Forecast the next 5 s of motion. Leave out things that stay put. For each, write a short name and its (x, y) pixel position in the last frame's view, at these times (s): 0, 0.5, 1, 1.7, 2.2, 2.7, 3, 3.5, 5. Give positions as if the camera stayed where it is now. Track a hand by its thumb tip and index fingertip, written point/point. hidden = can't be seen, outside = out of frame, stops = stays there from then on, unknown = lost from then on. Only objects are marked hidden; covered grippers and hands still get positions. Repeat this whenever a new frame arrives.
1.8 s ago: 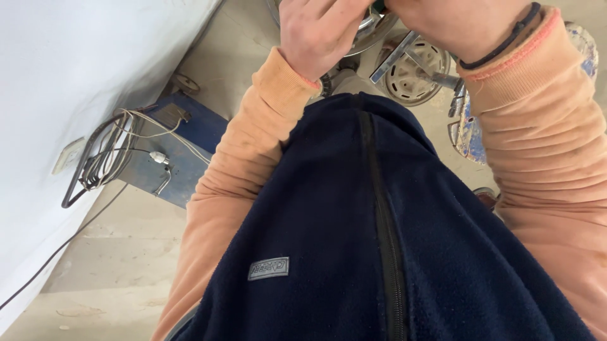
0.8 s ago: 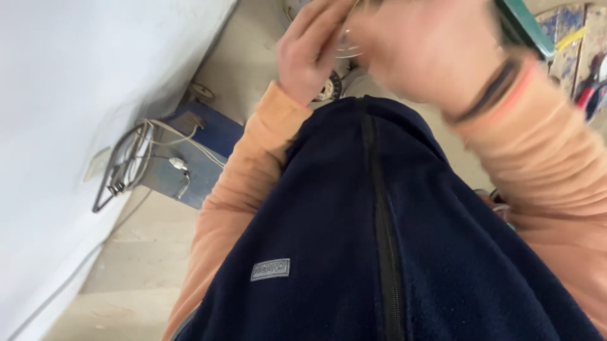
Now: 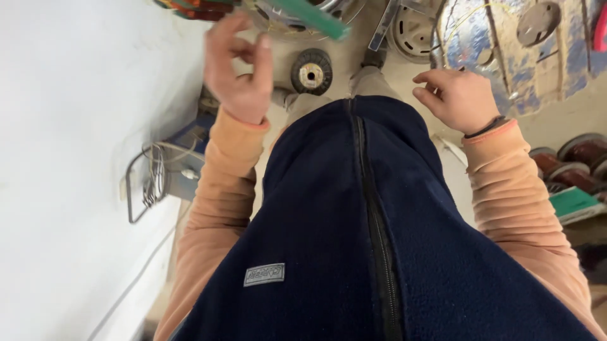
short yellow tie wire: hidden hidden hidden (283, 131) (242, 132) (264, 115) (232, 83) hidden outside
left hand: (268, 38)/(252, 17) (148, 34)/(149, 37) (141, 40)/(154, 35) (251, 143)/(251, 140) (201, 159)/(182, 137) (256, 116)/(257, 113) (227, 94)/(223, 90) (166, 75)/(158, 76) (167, 3)/(160, 4)
right hand: (417, 92)/(419, 83) (519, 42)/(516, 35) (512, 51)/(512, 47) (299, 129)/(300, 130) (253, 140)/(256, 130) (268, 115)/(274, 108) (342, 39)/(343, 40) outside unknown

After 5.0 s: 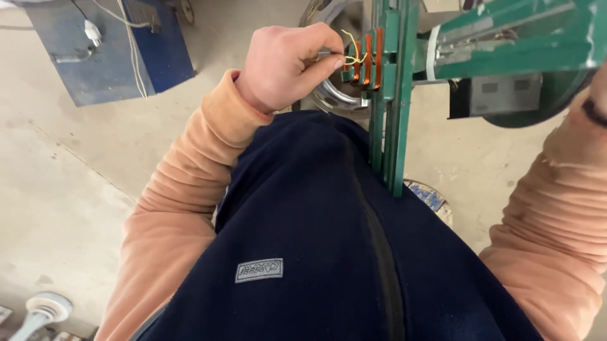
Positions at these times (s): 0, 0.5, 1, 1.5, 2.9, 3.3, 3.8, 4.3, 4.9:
short yellow tie wire: (351, 61) (345, 80) (346, 84) (333, 78) (329, 94) (329, 96) (329, 94) hidden hidden
thin copper wire piece: hidden hidden hidden (385, 36) (365, 66) (367, 69) (363, 73) (368, 72) (372, 65)
left hand: (340, 58)/(336, 52) (329, 81)/(324, 73) (327, 79)/(320, 76) (316, 78)/(307, 76) (318, 94)/(316, 86) (316, 96)/(314, 85) (323, 92)/(322, 83) (328, 97)/(326, 83) (330, 102)/(333, 89)

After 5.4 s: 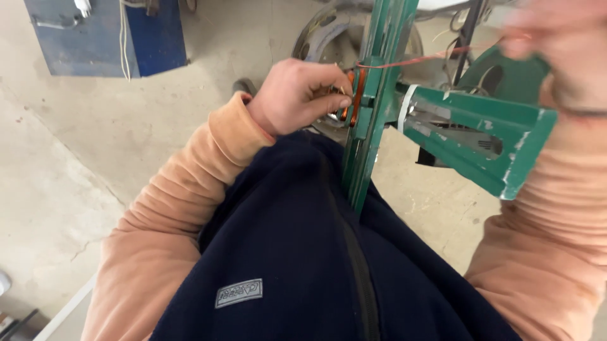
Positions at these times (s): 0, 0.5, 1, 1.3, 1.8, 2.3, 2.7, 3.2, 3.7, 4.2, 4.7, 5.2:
short yellow tie wire: hidden hidden (352, 59) (348, 57) hidden hidden hidden (306, 69) (306, 69) (306, 69) hidden hidden
short yellow tie wire: hidden hidden hidden hidden hidden hidden hidden (306, 84) (331, 72) (319, 70) (343, 70) (326, 69)
left hand: (346, 103)/(345, 95) (353, 81)/(357, 75) (363, 65)/(355, 63) (361, 63)/(353, 60) (358, 47)/(367, 45) (312, 79)/(310, 70) (297, 70)/(291, 57) (268, 110)/(265, 104) (266, 63)/(250, 38) (272, 73)/(268, 69) (315, 75)/(323, 82) (326, 86)/(334, 61)

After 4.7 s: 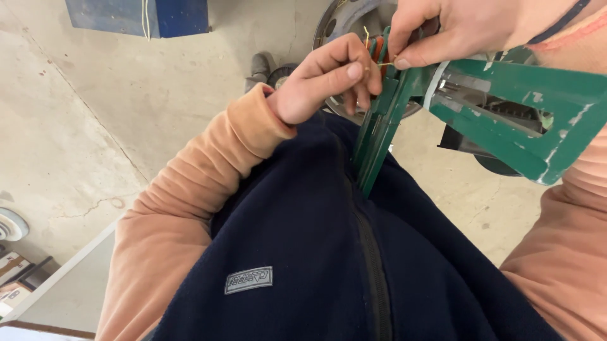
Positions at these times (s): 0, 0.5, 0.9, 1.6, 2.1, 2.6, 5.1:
short yellow tie wire: (381, 64) (365, 63) (354, 60) (362, 65) (344, 55) (357, 49) (382, 41)
left hand: (356, 70)/(362, 77) (365, 81)/(374, 55) (352, 72)/(355, 64) (351, 74)/(353, 68) (344, 60)/(345, 50) (335, 62)/(352, 52) (362, 68)/(360, 61)
right hand: (402, 67)/(394, 65) (383, 74)/(374, 63) (381, 48)/(366, 31) (378, 72)/(373, 46) (365, 75)/(367, 64) (360, 62)/(351, 54) (445, 33)/(449, 26)

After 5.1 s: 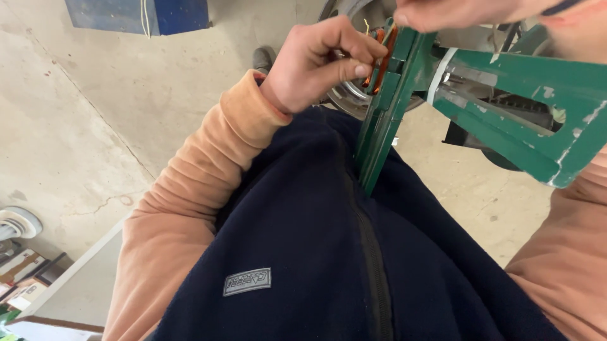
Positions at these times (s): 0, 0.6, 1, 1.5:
short yellow tie wire: (387, 38) (366, 58) stops
left hand: (365, 66)/(362, 59) (377, 62)/(369, 47) (364, 59)/(362, 48) (366, 61)/(363, 49)
right hand: (453, 31)/(457, 25) (373, 71)/(385, 62) (391, 53)/(384, 43) (381, 60)/(383, 46)

